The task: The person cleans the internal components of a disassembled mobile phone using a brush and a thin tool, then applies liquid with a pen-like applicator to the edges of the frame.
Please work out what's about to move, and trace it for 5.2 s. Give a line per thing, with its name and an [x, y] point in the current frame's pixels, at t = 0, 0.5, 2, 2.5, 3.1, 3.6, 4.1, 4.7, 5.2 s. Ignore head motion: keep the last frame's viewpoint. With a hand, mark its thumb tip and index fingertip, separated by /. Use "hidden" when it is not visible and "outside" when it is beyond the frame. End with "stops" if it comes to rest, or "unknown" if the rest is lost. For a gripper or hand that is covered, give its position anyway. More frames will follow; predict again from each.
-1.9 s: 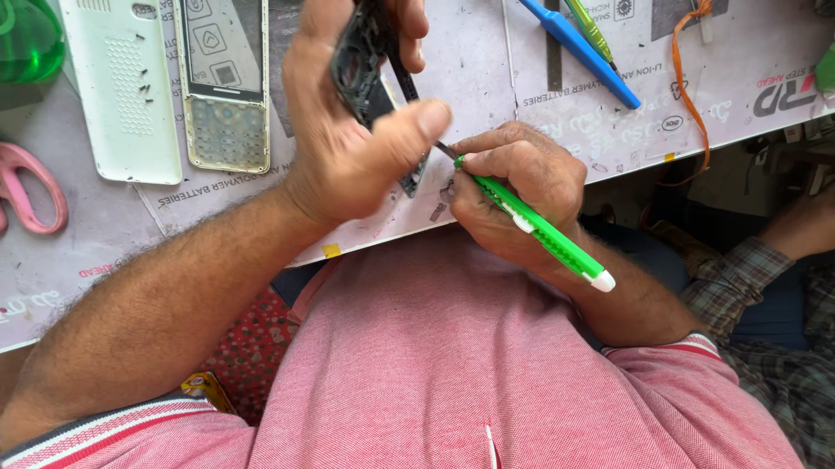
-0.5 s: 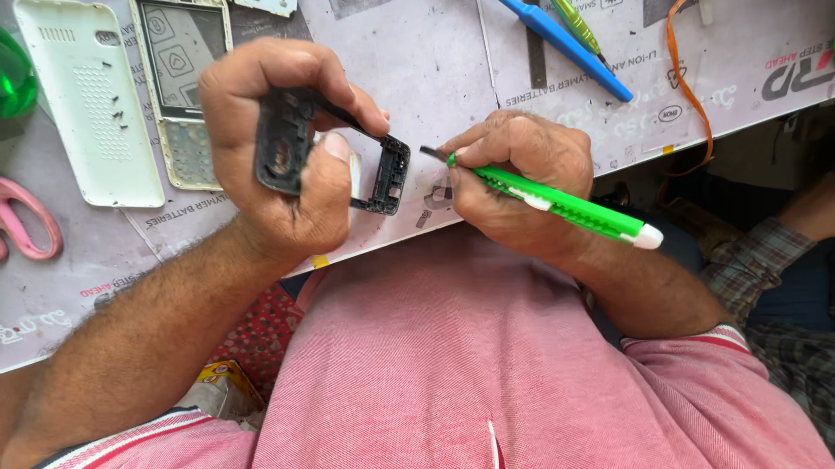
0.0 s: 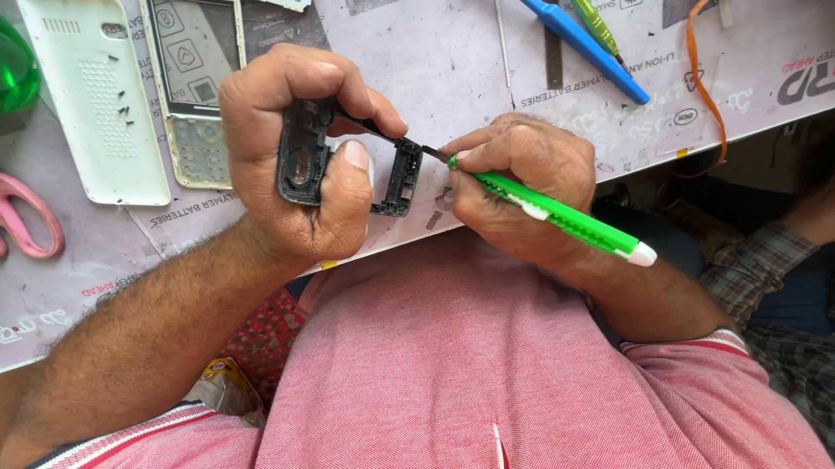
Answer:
black plastic phone frame: [344, 159] [340, 158] [350, 169] [366, 211] [352, 188] stops
green utility knife: [545, 208] [538, 218] [537, 224] [544, 219] [581, 180] [565, 187] [558, 196] [555, 199] [557, 188]
left hand: [352, 143]/[316, 83] [343, 142]/[316, 84] [365, 151]/[324, 91] [402, 253]/[334, 133] [401, 240]/[292, 120] [397, 238]/[291, 122] [398, 238]/[296, 123] [400, 240]/[301, 127] [398, 241]/[296, 130]
right hand: [457, 157]/[474, 158] [453, 165]/[469, 170] [450, 176]/[465, 180] [457, 176]/[479, 181] [471, 156]/[489, 154] [462, 158]/[485, 156] [462, 164]/[486, 163] [458, 166]/[482, 164] [459, 158]/[482, 156]

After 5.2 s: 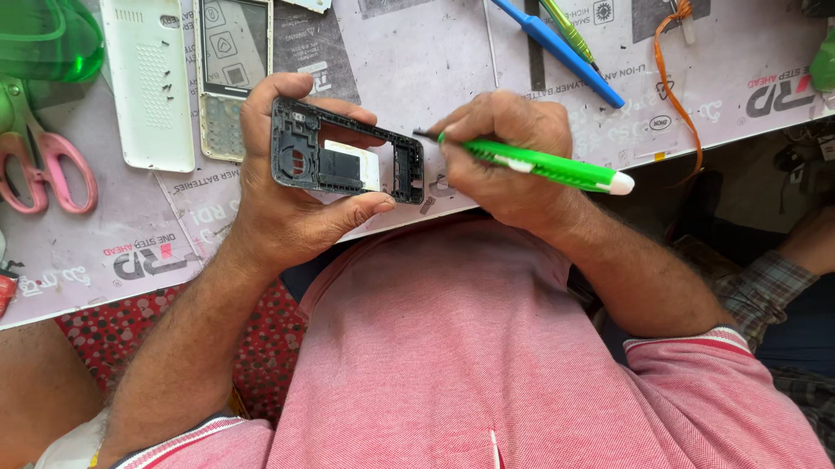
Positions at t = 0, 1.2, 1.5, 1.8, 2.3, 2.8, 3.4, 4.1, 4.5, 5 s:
black plastic phone frame: [346, 152] [344, 151] [348, 169] [350, 178] stops
green utility knife: [527, 160] [530, 166] [528, 168] [518, 161] [517, 162] [518, 166] [529, 177] [516, 167] [520, 172] [528, 174]
left hand: [390, 210]/[306, 96] [393, 204]/[304, 100] [396, 205]/[314, 125] [401, 208]/[313, 143] [401, 208]/[314, 147] [402, 209]/[316, 148] [404, 206]/[313, 145] stops

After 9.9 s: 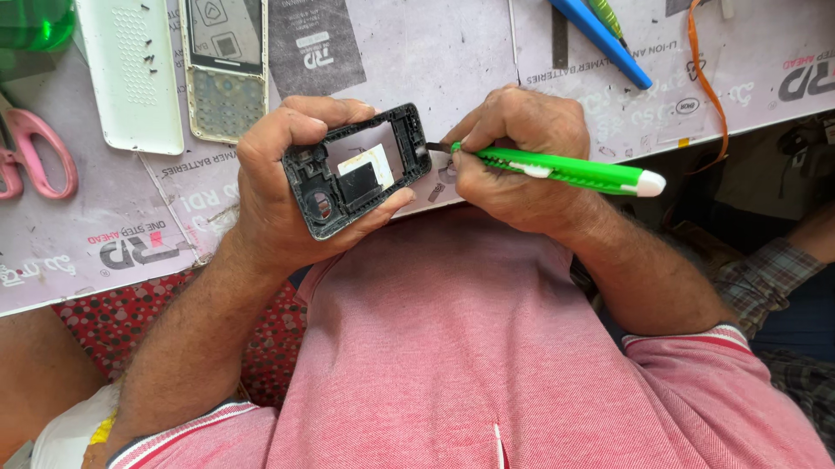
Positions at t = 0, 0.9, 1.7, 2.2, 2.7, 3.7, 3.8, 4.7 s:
black plastic phone frame: [356, 169] [363, 161] [363, 159] [369, 156] stops
green utility knife: [548, 165] [546, 179] [548, 172] [557, 168] [554, 179] [561, 215] [554, 242] [593, 175]
left hand: [410, 197]/[316, 132] [408, 187]/[324, 145] [405, 185]/[324, 144] [408, 184]/[327, 153] [411, 189]/[329, 163] [409, 188]/[331, 162] [407, 187]/[330, 164] [393, 219]/[322, 104]
right hand: [461, 142]/[479, 137] [454, 153]/[477, 151] [451, 161]/[475, 153] [453, 156]/[478, 147] [457, 164]/[479, 156] [450, 186]/[474, 180] [430, 207]/[457, 204] [476, 137]/[517, 107]

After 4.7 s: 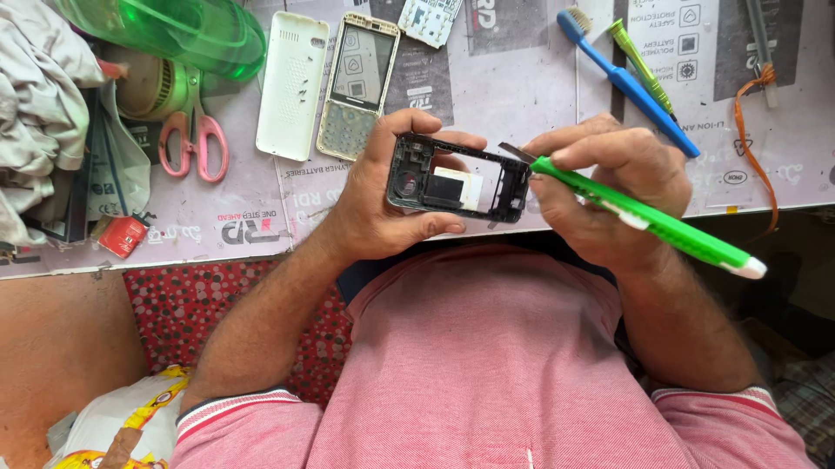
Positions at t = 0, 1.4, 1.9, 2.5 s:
black plastic phone frame: [457, 179] [413, 156] [431, 147] [475, 149]
green utility knife: [629, 210] [701, 219] [624, 181] [641, 133]
left hand: [461, 228]/[432, 132] [412, 149]/[428, 115] [430, 147]/[444, 101] [468, 143]/[493, 108]
right hand: [539, 172]/[575, 152] [604, 195]/[644, 149] [615, 158]/[599, 148] [700, 57]/[692, 44]

